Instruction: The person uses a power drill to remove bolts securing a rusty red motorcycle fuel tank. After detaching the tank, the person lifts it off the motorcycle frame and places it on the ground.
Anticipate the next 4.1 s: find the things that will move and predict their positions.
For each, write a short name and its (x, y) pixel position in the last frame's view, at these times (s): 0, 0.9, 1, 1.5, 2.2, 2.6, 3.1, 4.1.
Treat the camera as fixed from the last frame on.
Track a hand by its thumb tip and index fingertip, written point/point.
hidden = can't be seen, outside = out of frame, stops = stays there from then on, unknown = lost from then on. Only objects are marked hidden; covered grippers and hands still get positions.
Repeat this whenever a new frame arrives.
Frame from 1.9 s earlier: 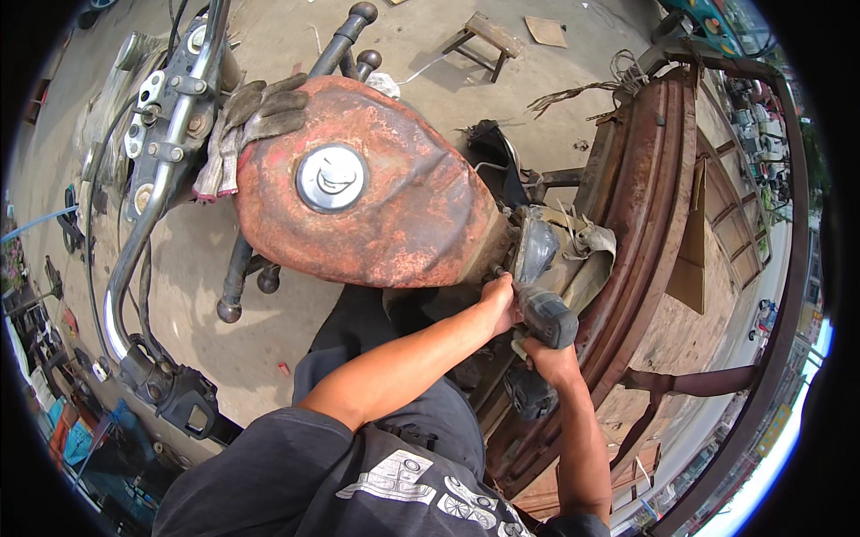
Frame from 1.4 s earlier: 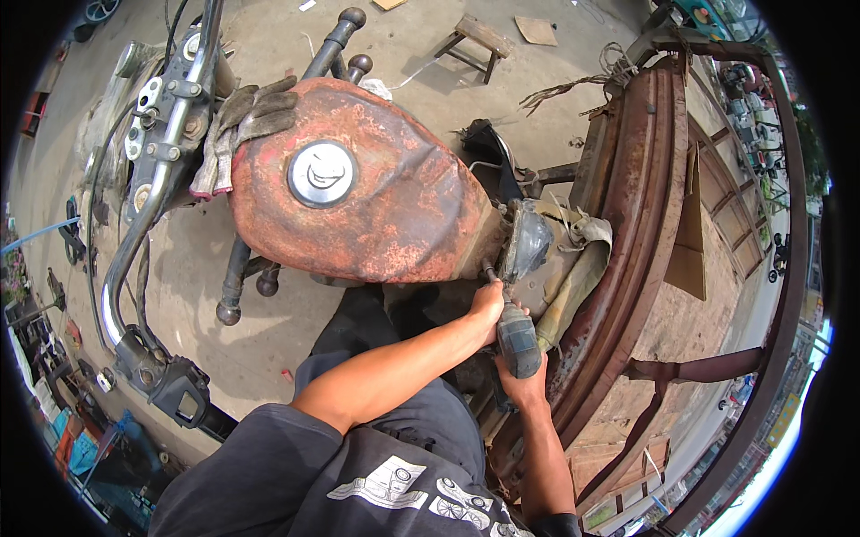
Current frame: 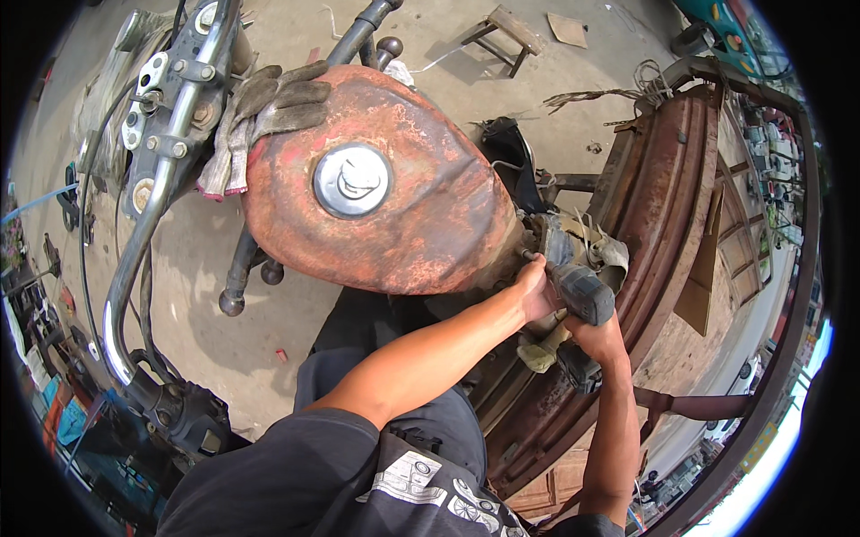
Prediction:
cordless impact drill with extension bar: (579, 294) (580, 292) (578, 292) (546, 349) (387, 415) (257, 409) (166, 416) (94, 396)
steel socket: (524, 254) (524, 252) (525, 253) (536, 250) (342, 347) (194, 360) (137, 411) (79, 378)
left hand: (542, 254)/(577, 263) (541, 252)/(571, 257) (540, 252)/(569, 254) (544, 285)/(554, 307) (371, 378)/(377, 388) (223, 386)/(236, 393) (146, 412)/(148, 410) (87, 387)/(90, 387)
right hand: (571, 319)/(572, 293) (568, 319)/(566, 308) (563, 320)/(562, 310) (513, 356)/(522, 342) (382, 419)/(385, 405) (268, 419)/(259, 398) (173, 412)/(162, 400) (64, 337)/(67, 332)

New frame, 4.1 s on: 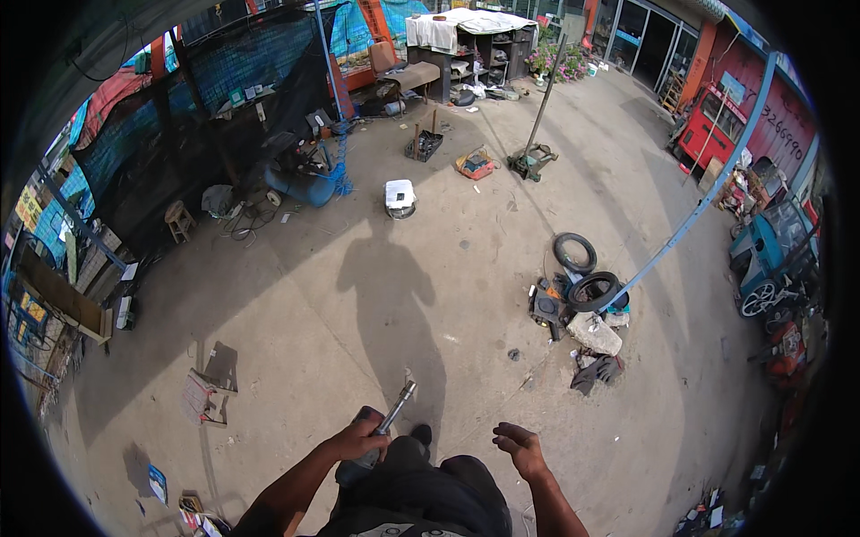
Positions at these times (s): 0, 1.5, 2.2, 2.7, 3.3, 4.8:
cordless impact drill with extension bar: (365, 450) (448, 112) (440, 97) (433, 122) (425, 133) (419, 94)
steel socket: (410, 385) (467, 94) (453, 101) (443, 141) hidden hidden
left hand: (389, 440)/(386, 444) (464, 108)/(462, 111) (446, 96)/(446, 97) (440, 120)/(440, 121) (436, 125)/(435, 128) (423, 90)/(423, 92)
right hand: (502, 439)/(502, 426) (469, 90)/(465, 95) (453, 99)/(452, 103) (441, 140)/(442, 143) (432, 160)/(432, 162) (416, 83)/(416, 86)

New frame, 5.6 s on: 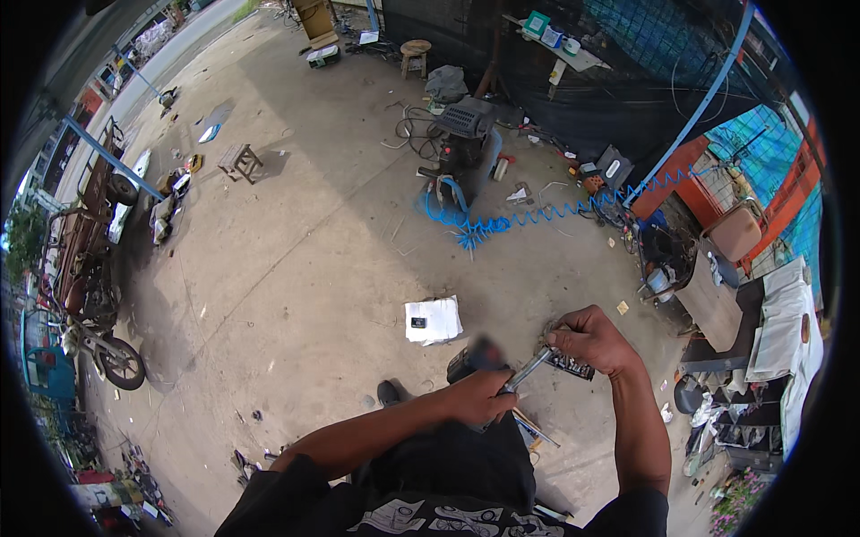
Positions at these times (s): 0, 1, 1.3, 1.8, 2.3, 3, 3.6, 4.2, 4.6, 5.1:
cordless impact drill with extension bar: (480, 393) (170, 358) (135, 329) (111, 275) (102, 247) (85, 247) (78, 253) (76, 266) (77, 271) (78, 273)
shiny chrome socket: (550, 349) (139, 327) (113, 321) (94, 283) (90, 263) (77, 259) (73, 269) (74, 279) stops
left hand: (514, 399)/(506, 400) (158, 338)/(164, 339) (127, 319)/(131, 318) (99, 272)/(102, 270) (92, 251)/(94, 248) (78, 254)/(80, 249) (75, 263)/(76, 258) (76, 275)/(75, 270) (78, 281)/(77, 277) (79, 282)/(79, 277)
right hand: (549, 334)/(552, 346) (230, 301)/(237, 308) (170, 293)/(170, 291) (120, 279)/(116, 274) (107, 253)/(107, 253) (88, 252)/(88, 251) (80, 255)/(79, 255) (75, 264)/(76, 264) stops

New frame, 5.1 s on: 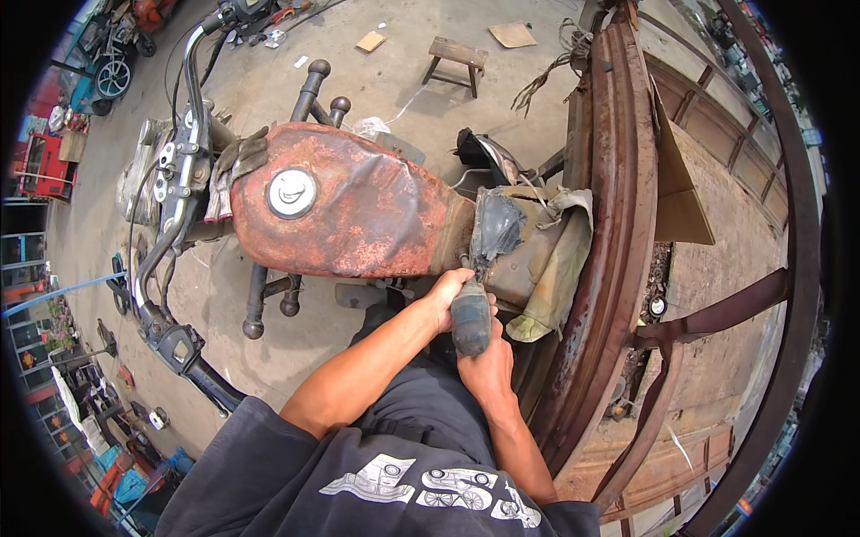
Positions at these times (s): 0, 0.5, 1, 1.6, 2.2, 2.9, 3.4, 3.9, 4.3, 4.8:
cordless impact drill with extension bar: (470, 318) (471, 312) (498, 292) (527, 291) (525, 286) (506, 323) (499, 296) (515, 265) (536, 241) (545, 238)
shiny chrome socket: (465, 260) (466, 258) (465, 253) (472, 257) (470, 254) (471, 247) (470, 229) (473, 230) (478, 226) (481, 227)
left hand: (470, 271)/(484, 288) (473, 268)/(490, 290) (482, 255)/(508, 266) (498, 258)/(524, 263) (487, 260)/(517, 259) (488, 268)/(501, 277) (489, 247)/(498, 256) (493, 233)/(515, 235) (494, 223)/(530, 219) (501, 225)/(526, 218)
right hand: (469, 343)/(490, 322) (464, 337)/(486, 323) (489, 319)/(506, 298) (505, 319)/(510, 302) (504, 315)/(507, 307) (481, 338)/(488, 332) (476, 314)/(483, 310) (498, 288)/(503, 272) (540, 263)/(534, 246) (534, 272)/(530, 262)

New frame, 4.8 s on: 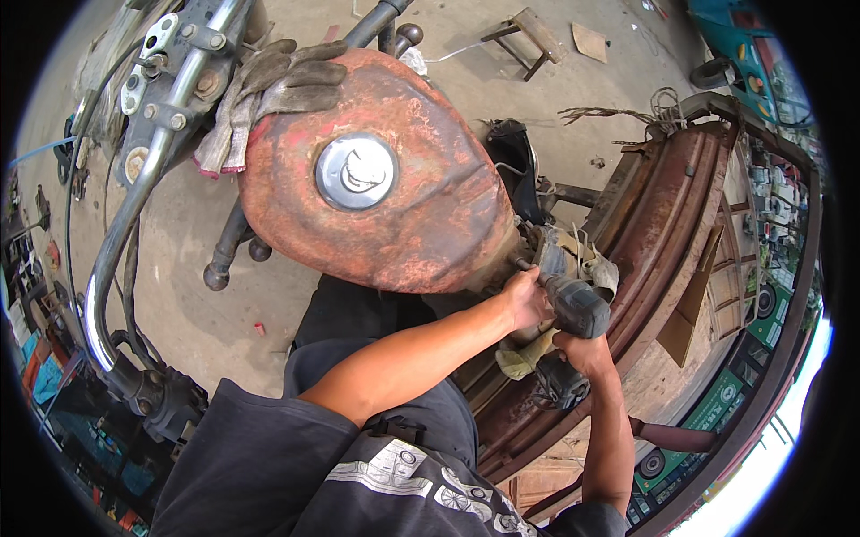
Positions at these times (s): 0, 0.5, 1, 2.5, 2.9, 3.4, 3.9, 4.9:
cordless impact drill with extension bar: (576, 307) (577, 305) (567, 315) (465, 367) (439, 386) (423, 399) (418, 398) (421, 392)
shiny chrome socket: (521, 263) (518, 260) (514, 259) (512, 261) (482, 268) (468, 283) (465, 281) (459, 270)
left hand: (536, 266)/(563, 273) (532, 264)/(560, 268) (539, 266)/(566, 276) (498, 309)/(498, 330) (474, 338)/(468, 353) (456, 353)/(452, 367) (452, 351)/(447, 366) (452, 345)/(449, 359)
right hand: (560, 339)/(558, 325) (556, 334)/(558, 331) (541, 345)/(543, 337) (442, 368)/(447, 366) (421, 394)/(426, 381) (522, 253)/(523, 247) (519, 248)/(520, 244) (521, 258)/(520, 250)

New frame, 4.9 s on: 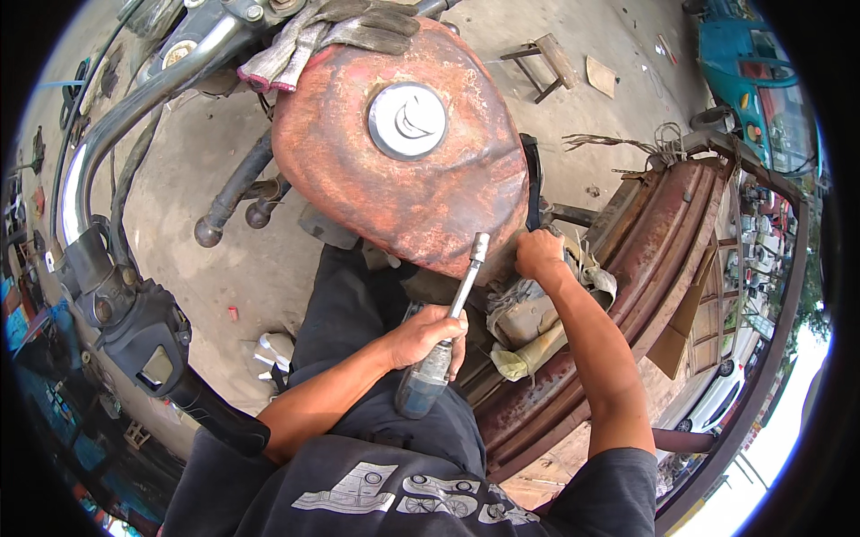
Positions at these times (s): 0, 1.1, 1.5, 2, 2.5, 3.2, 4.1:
cordless impact drill with extension bar: (425, 376) (426, 377) (425, 377) (425, 378) (431, 386) (417, 409) (353, 435)
shiny chrome socket: (480, 247) (483, 255) (481, 257) (480, 249) (496, 263) (484, 291) (472, 367)
left hand: (464, 325)/(458, 341) (467, 330)/(463, 344) (466, 331)/(460, 346) (465, 329)/(461, 344) (475, 340)/(465, 354) (458, 368)/(445, 379) (410, 413)/(393, 414)
right hand: (526, 257)/(525, 250) (527, 259)/(532, 257) (528, 257)/(530, 255) (527, 259)/(531, 257) (536, 266)/(539, 266) (515, 316)/(508, 309) (433, 421)/(443, 409)

